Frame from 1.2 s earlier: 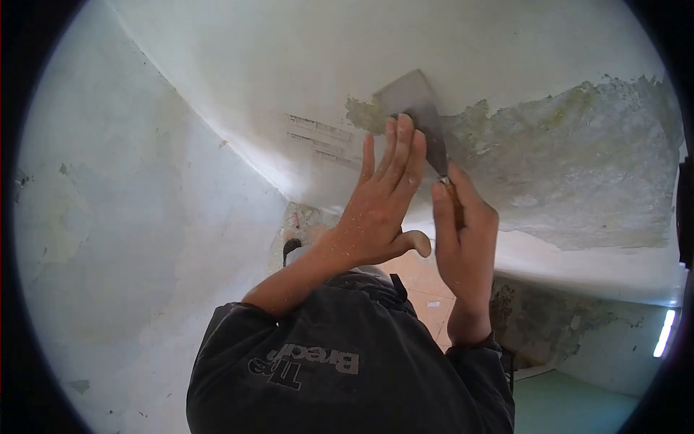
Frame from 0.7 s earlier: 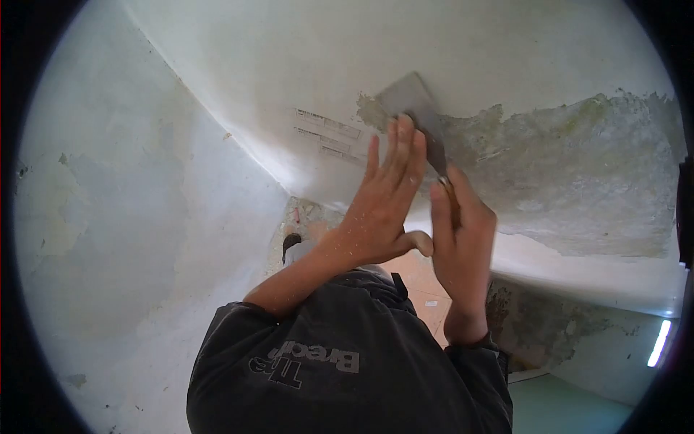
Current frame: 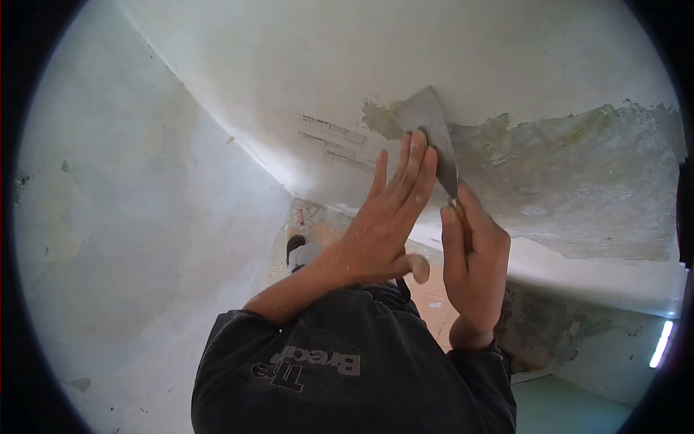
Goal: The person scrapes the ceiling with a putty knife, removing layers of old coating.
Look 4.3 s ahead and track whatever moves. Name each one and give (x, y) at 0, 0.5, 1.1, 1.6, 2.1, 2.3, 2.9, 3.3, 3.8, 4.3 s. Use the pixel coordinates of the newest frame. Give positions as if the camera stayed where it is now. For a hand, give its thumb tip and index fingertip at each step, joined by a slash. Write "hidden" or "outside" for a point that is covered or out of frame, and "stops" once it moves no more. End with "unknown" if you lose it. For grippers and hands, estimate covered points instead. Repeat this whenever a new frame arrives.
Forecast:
metal putty knife with wooden handle: (445, 165) (444, 162) (434, 204) (384, 252) (367, 187) (383, 163) (387, 162) (392, 156) (389, 162) (395, 163)
left hand: (436, 287)/(427, 146) (440, 281)/(426, 144) (419, 279)/(424, 185) (368, 270)/(370, 205) (361, 184)/(377, 220) (377, 158)/(380, 202) (389, 155)/(380, 200) (392, 154)/(380, 194) (392, 157)/(377, 191) (399, 158)/(382, 193)
right hand: (447, 207)/(453, 179) (443, 211)/(447, 187) (428, 235)/(432, 212) (376, 279)/(368, 258) (355, 221)/(331, 215) (368, 198)/(341, 194) (367, 202)/(345, 194) (373, 201)/(353, 188) stops

